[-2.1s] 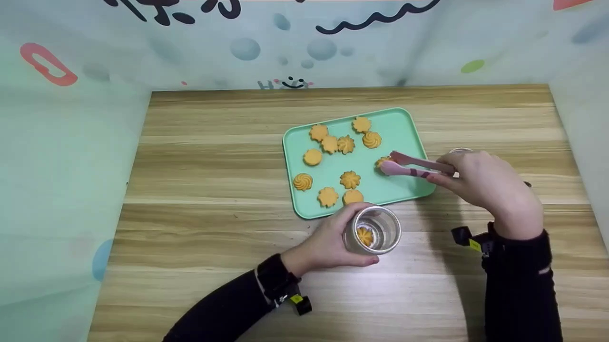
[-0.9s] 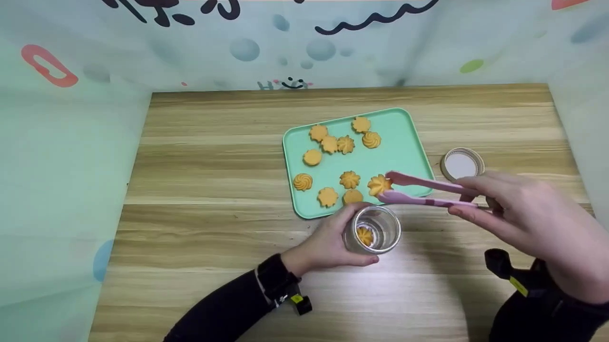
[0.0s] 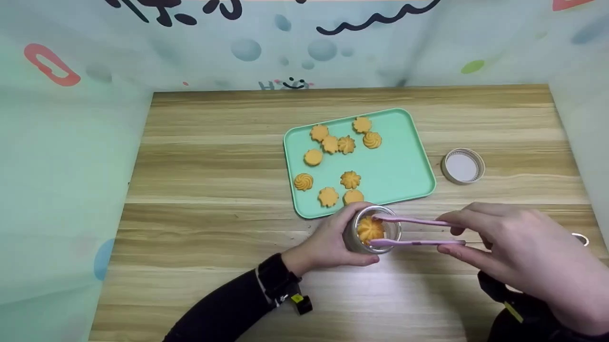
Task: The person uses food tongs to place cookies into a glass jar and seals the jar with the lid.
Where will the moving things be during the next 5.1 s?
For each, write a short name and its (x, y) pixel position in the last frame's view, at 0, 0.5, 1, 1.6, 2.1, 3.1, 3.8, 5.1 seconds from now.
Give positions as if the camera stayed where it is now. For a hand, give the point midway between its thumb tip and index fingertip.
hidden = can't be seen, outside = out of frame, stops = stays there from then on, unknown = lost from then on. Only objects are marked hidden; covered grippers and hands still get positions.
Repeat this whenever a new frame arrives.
pink food tongs: (443, 233) (443, 235) (442, 236) (445, 235) (446, 232) (407, 145) (404, 152) (419, 178)
round swirl cookie: (372, 140) (372, 140) (372, 140) (372, 140) (372, 140) (372, 140) (372, 140) (385, 174)
right hand: (437, 230) (438, 231) (436, 234) (440, 232) (442, 229) (404, 138) (403, 154) (419, 179)

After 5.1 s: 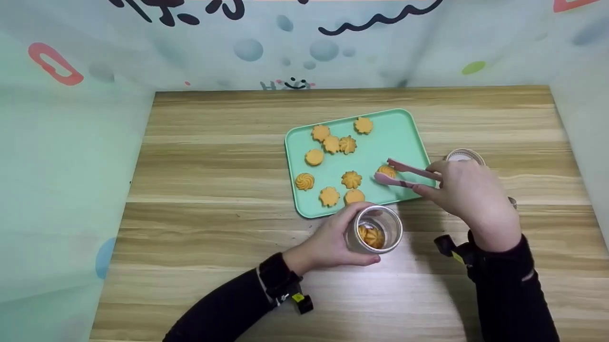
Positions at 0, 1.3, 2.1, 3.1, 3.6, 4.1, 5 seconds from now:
pink food tongs: (421, 179) (424, 179) (447, 194) (444, 234) (442, 236) (444, 238) (433, 170)
round swirl cookie: (386, 174) (386, 173) (388, 183) (377, 230) (376, 230) (371, 234) (371, 234)
right hand: (420, 179) (425, 180) (451, 195) (440, 231) (437, 233) (437, 233) (436, 169)

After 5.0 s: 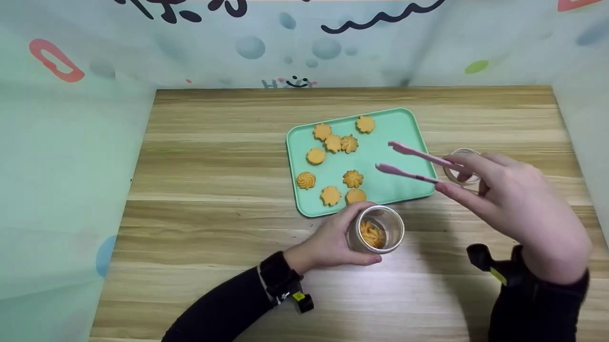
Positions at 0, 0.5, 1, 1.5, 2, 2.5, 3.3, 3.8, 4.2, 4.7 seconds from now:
pink food tongs: (436, 169) (412, 137) (400, 139) (394, 129) (393, 130) (400, 131) (441, 220) (445, 237) stops
flat flower-shaped cookie: (365, 124) (365, 124) (365, 124) (365, 124) (366, 123) (367, 119) (375, 214) (381, 229) stops
right hand: (439, 168) (411, 132) (400, 136) (396, 128) (395, 131) (402, 132) (439, 217) (442, 233) stops

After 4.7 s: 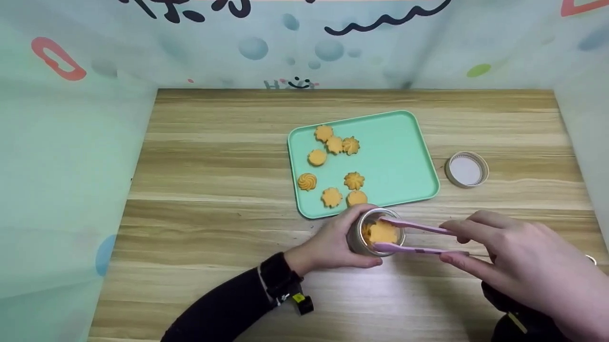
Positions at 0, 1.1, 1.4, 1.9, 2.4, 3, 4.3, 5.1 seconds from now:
pink food tongs: (446, 241) (443, 239) (444, 238) (442, 193) (422, 178) (390, 152) (382, 147) (385, 150)
right hand: (440, 237) (436, 234) (437, 233) (446, 194) (422, 177) (391, 149) (382, 147) (388, 152)

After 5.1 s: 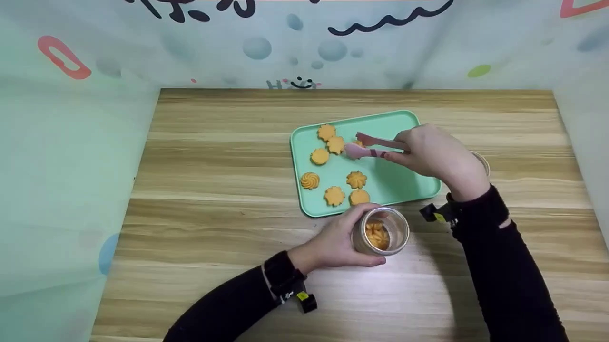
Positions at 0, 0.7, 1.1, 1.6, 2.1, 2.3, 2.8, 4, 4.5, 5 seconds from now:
pink food tongs: (388, 149) (404, 151) (429, 166) (453, 211) (452, 228) (453, 233) (451, 238) (450, 226) (422, 181) (393, 183)
ridged star cookie: (357, 146) (368, 142) (382, 151) (395, 201) (393, 222) (394, 229) (395, 234) (381, 241) stops
right hand: (391, 151) (407, 154) (430, 167) (454, 212) (454, 226) (452, 230) (449, 236) (449, 224) (422, 182) (392, 181)

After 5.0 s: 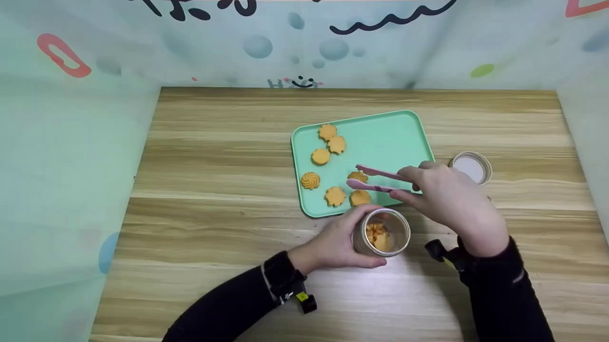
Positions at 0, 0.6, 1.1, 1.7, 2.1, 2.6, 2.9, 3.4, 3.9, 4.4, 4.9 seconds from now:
pink food tongs: (394, 183) (390, 182) (425, 175) stops
ridged star cookie: (358, 179) (358, 177) (390, 169) (393, 165) (394, 165) (394, 165) (386, 169) (383, 166) stops
right hand: (393, 182) (392, 179) (423, 176) stops

